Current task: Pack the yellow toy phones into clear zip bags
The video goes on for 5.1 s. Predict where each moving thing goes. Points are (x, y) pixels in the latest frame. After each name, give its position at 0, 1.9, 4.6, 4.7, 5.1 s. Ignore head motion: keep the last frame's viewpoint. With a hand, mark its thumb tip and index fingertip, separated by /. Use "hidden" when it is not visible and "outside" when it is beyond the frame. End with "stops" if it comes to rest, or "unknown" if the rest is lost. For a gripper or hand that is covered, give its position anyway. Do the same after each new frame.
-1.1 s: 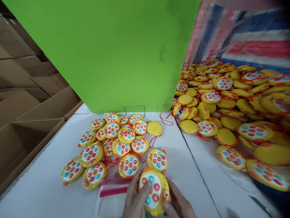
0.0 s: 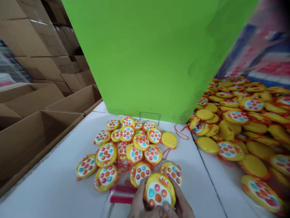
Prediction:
yellow duck toy phone: (159, 191) (131, 138) stops
yellow duck toy phone: (262, 194) (189, 182) (198, 157) stops
yellow duck toy phone: (208, 145) (208, 145) (194, 162) (190, 175) (179, 185)
left hand: (160, 207)/(149, 177) (174, 170)/(175, 172) unknown

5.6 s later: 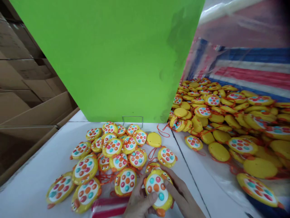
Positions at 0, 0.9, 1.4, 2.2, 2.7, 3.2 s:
yellow duck toy phone: (158, 189) (155, 193) (133, 158) (153, 154) stops
yellow duck toy phone: (193, 142) (193, 142) (193, 142) (165, 182) (160, 188) (157, 196)
right hand: (166, 181)/(161, 168) (166, 198)/(159, 174) (184, 150)/(184, 147) (174, 186)/(171, 182) (170, 189)/(164, 176) (165, 193)/(158, 184)

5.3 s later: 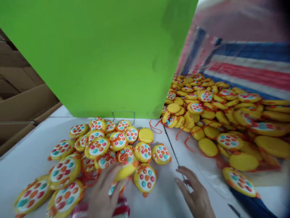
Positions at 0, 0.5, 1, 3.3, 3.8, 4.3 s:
yellow duck toy phone: (208, 147) (205, 143) (164, 173) (103, 152) stops
yellow duck toy phone: (239, 182) (239, 182) (239, 182) hidden (181, 139) (165, 170)
left hand: (120, 180)/(123, 167) (111, 169)/(114, 158) unknown
right hand: (176, 182)/(175, 171) (203, 145)/(205, 139) (174, 172)/(169, 162) unknown

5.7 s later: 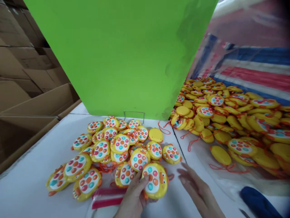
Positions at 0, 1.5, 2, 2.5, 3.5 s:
yellow duck toy phone: (155, 180) (133, 145) (139, 140) stops
yellow duck toy phone: (221, 155) hidden (215, 144) (178, 167) (157, 183)
left hand: (153, 175)/(151, 168) (133, 150)/(136, 154) unknown

